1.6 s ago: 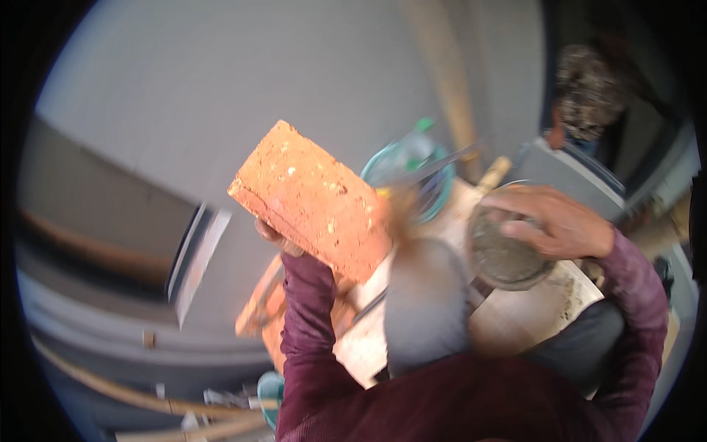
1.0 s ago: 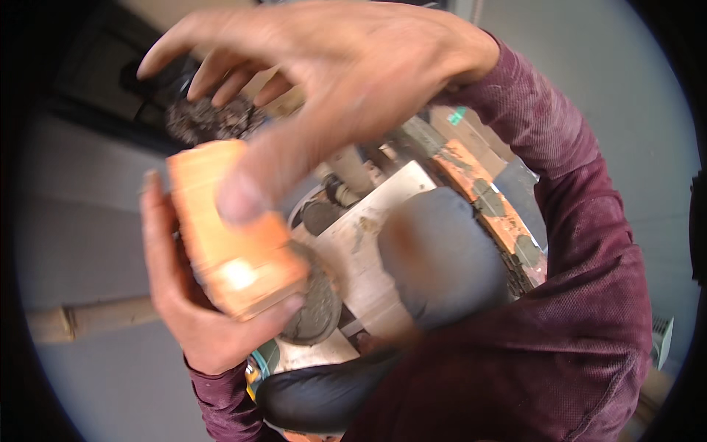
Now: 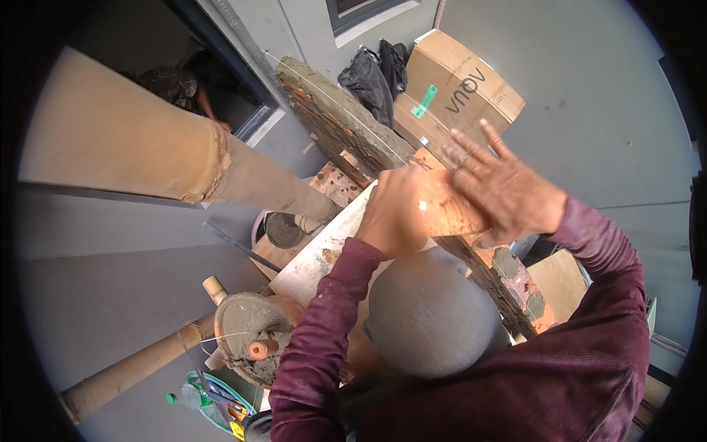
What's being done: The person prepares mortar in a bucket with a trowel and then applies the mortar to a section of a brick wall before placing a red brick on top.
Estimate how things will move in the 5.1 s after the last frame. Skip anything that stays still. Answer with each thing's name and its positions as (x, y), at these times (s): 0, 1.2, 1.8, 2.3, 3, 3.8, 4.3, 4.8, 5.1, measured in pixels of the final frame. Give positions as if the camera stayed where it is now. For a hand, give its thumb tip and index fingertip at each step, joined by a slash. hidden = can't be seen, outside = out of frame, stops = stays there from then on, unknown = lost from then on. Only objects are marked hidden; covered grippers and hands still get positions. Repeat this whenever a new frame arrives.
red brick: (444, 203) (370, 128) (370, 130) (366, 127) (368, 131) (374, 129) stops
trowel with wooden handle: (264, 346) (264, 346) (264, 346) (264, 346) (264, 346) (264, 346) (263, 355) (262, 365) (258, 340)
left hand: (429, 230)/(422, 165) (380, 291)/(382, 273) (383, 279)/(385, 260) (400, 270)/(398, 247) (396, 271)/(393, 249) (402, 271)/(405, 259) (399, 283)/(403, 274) (391, 308)/(395, 301) (394, 312)/(398, 306)
right hand: (482, 221)/(444, 176) (378, 153)/(371, 122) (380, 153)/(371, 122) (377, 147)/(369, 118) (369, 144)/(364, 115) (375, 110)/(371, 109) (274, 360)/(263, 351) (280, 341)/(272, 337) (301, 304)/(283, 306)

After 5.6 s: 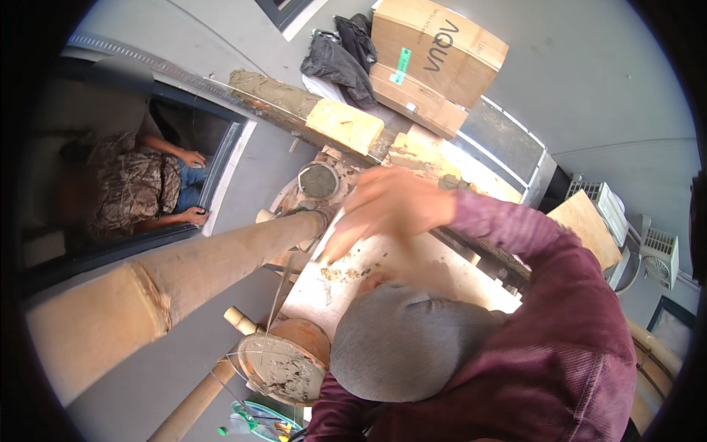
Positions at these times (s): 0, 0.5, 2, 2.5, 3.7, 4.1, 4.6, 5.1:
trowel with wooden handle: (300, 265) (419, 170) (353, 115) (361, 114) (387, 91) (404, 112) (436, 128) (409, 127)
left hand: (388, 288)/(394, 279) (355, 157)/(341, 153) (367, 152)/(341, 142) (368, 149)/(339, 140) (368, 146)/(359, 120) (367, 148)/(366, 124) stops
right hand: (373, 238)/(349, 225) (474, 173)/(455, 185) (365, 117)/(371, 111) (386, 114)/(389, 113) (394, 91)/(405, 92) (425, 126)/(433, 122) (452, 121)/(464, 125) (432, 144)/(431, 134)

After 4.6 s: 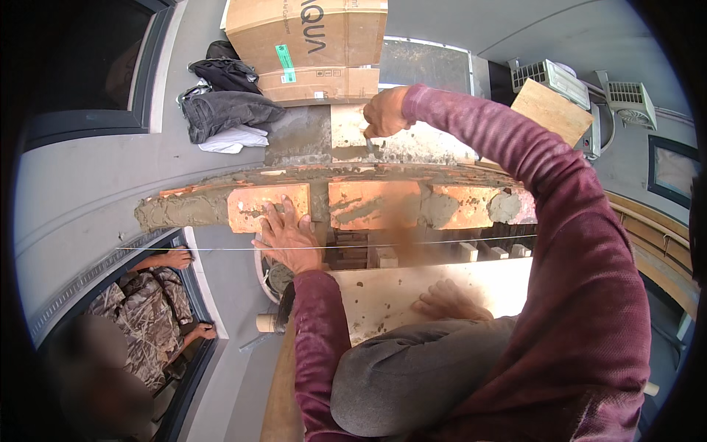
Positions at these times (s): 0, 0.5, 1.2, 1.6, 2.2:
trowel with wooden handle: (359, 148) (330, 155) (329, 155) (323, 172) (271, 205)
left hand: (304, 218)/(286, 198) (305, 218)/(286, 199) (304, 219)/(287, 198) (277, 235)/(252, 227) (305, 220)/(280, 221)
right hand: (372, 133)/(387, 124) (364, 162)/(356, 149) (379, 159)/(359, 146) (396, 183)/(372, 158) (346, 225)/(310, 193)

